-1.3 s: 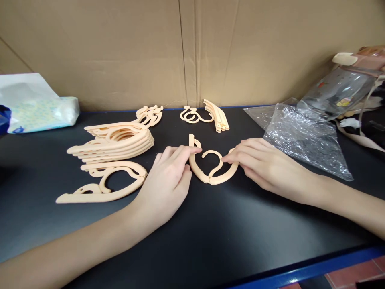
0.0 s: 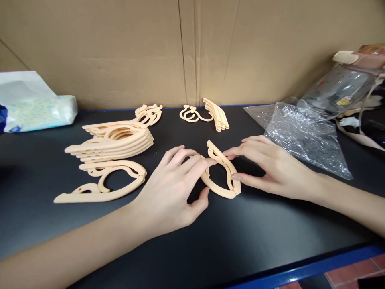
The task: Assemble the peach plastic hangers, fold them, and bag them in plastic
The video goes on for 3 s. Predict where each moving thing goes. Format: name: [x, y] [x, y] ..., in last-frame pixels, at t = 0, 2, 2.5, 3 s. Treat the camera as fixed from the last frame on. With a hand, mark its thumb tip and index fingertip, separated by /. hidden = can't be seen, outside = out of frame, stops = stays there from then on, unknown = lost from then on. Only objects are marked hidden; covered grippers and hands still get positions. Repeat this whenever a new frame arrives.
peach folding hanger: [221, 173] hidden hidden [118, 185]
peach folding hanger: [108, 182] [108, 182] [114, 188] [119, 192]
right hand: [233, 177]/[224, 160] [229, 186]/[214, 151] [229, 187]/[214, 154] [230, 187]/[213, 157]

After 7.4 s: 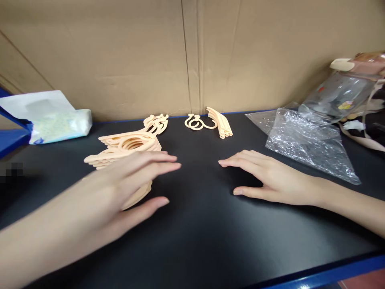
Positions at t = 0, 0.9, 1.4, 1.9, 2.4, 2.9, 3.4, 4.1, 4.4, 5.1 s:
peach hanger end pieces with clips: hidden [155, 123] [170, 126] [168, 129] [167, 128] [168, 133] [166, 134] [180, 135] [194, 150] [216, 189]
left hand: [171, 198]/[180, 170] [210, 201]/[217, 178] [210, 201]/[218, 178] [209, 202]/[217, 178] [209, 202]/[217, 178] [209, 202]/[217, 177] [209, 202]/[217, 179] [210, 202]/[219, 191] [201, 188]/[213, 182] [202, 188]/[208, 180]
right hand: [235, 191]/[219, 166] [163, 132]/[152, 128] [176, 133]/[171, 129] [175, 128]/[171, 129] [169, 123]/[165, 128] [167, 120]/[156, 122] [149, 125]/[143, 131] [193, 144]/[177, 141] [222, 157]/[199, 167] [206, 125]/[209, 126]

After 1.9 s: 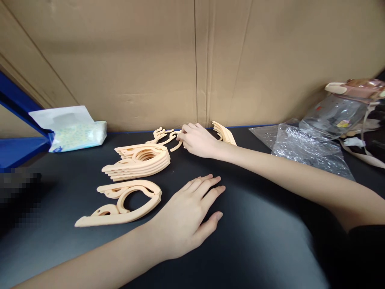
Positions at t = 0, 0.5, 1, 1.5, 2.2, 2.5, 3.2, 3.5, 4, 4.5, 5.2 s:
peach hanger end pieces with clips: [177, 140] [176, 139] [176, 144] [175, 146] [189, 147] [202, 162] [225, 202] [225, 202] [219, 204] [217, 211] [222, 211]
peach hanger hook: [213, 137] [213, 137] [213, 137] [213, 137] [213, 137] [213, 137] [211, 138] [209, 138] [208, 156] [213, 186] [221, 182]
left hand: [219, 214]/[225, 191] [218, 214]/[224, 191] [219, 214]/[225, 190] [218, 215]/[225, 191] [219, 214]/[228, 203] [211, 200]/[222, 194] [211, 199]/[217, 192] [212, 200]/[216, 193] [204, 196]/[211, 194] [207, 189]/[212, 186] [210, 192]/[216, 184]
right hand: [184, 140]/[180, 140] [178, 135]/[174, 139] [177, 133]/[166, 134] [161, 137]/[154, 142] [201, 156]/[186, 152] [229, 169]/[207, 179] [213, 138]/[215, 138] [210, 137]/[212, 140] [215, 161]/[218, 165] [214, 188]/[220, 189] [218, 133]/[227, 126]

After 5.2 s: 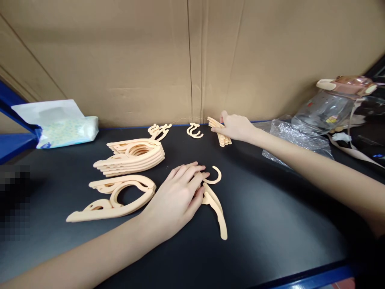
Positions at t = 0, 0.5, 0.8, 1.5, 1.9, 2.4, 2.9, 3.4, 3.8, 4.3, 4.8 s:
peach hanger end pieces with clips: [215, 204] [216, 203] [216, 204] [216, 204] [216, 204] [218, 204] [217, 208] [217, 208] [218, 210] [215, 207] [219, 214]
curved peach hanger arm: hidden hidden hidden [215, 131] [208, 125] [212, 165] [212, 165] [212, 165] [212, 165] [214, 165] [209, 163]
curved peach hanger arm: hidden hidden hidden [220, 130] [209, 121] [210, 158] [210, 158] [210, 158] [208, 158] [212, 155] [208, 159]
left hand: [203, 186]/[210, 178] [203, 187]/[209, 179] [204, 186]/[210, 179] [203, 187]/[209, 179] [203, 186]/[210, 177] [204, 188]/[207, 168] [204, 188]/[205, 173] [204, 189]/[206, 174] [206, 190]/[207, 171] [202, 186]/[203, 169] [211, 195]/[214, 176]
right hand: [212, 129]/[222, 123] [216, 126]/[221, 122] [218, 127]/[221, 122] [218, 129]/[219, 124] [214, 131]/[212, 122] [209, 150]/[207, 144] [213, 140]/[213, 136] [213, 139]/[212, 137] [218, 163]/[212, 161] [223, 162]/[215, 161] [222, 166]/[211, 163]

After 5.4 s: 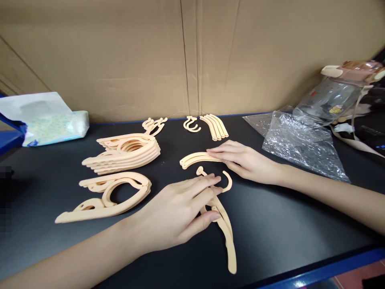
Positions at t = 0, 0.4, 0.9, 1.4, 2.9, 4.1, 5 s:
peach hanger hook: [221, 182] [220, 184] [221, 185] [222, 180] [210, 157] [219, 131] [222, 131]
curved peach hanger arm: [203, 160] [207, 160] [207, 160] [207, 160] [207, 160] [207, 163] [214, 179]
left hand: [217, 214]/[227, 193] [190, 183]/[211, 175] [196, 178]/[203, 176] [199, 180]/[208, 172] [201, 182]/[206, 186] [185, 173]/[176, 171] [189, 160]/[191, 162]
right hand: [225, 161]/[205, 157] [224, 160]/[204, 155] [224, 160]/[208, 156] [225, 161]/[209, 157] [218, 181]/[207, 169] [230, 148]/[221, 144] [223, 151]/[215, 147]

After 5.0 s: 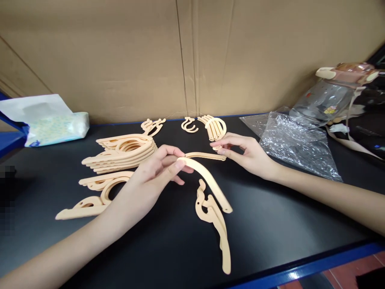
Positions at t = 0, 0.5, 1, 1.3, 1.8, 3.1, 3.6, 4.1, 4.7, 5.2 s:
peach hanger hook: [217, 132] [204, 148] [202, 153] [195, 170] [198, 159] [205, 164] [207, 163] [207, 161] [192, 157] [179, 156]
curved peach hanger arm: [208, 178] [180, 192] [200, 192] [202, 193] [201, 191] [204, 194] [204, 195] [201, 194] [183, 204] [169, 212]
left hand: [184, 159]/[186, 161] [198, 168]/[199, 168] [216, 195]/[210, 197] [215, 194]/[213, 204] [214, 193]/[213, 198] [215, 195]/[211, 210] [216, 196]/[211, 209] [214, 193]/[213, 197] [205, 185]/[195, 187] [194, 172]/[192, 176]
right hand: [218, 151]/[210, 147] [211, 168]/[208, 166] [213, 177]/[206, 178] [212, 181]/[209, 184] [214, 180]/[213, 177] [214, 188]/[205, 184] [215, 187]/[208, 190] [213, 191]/[198, 175] [213, 165]/[205, 152] [225, 154]/[211, 151]

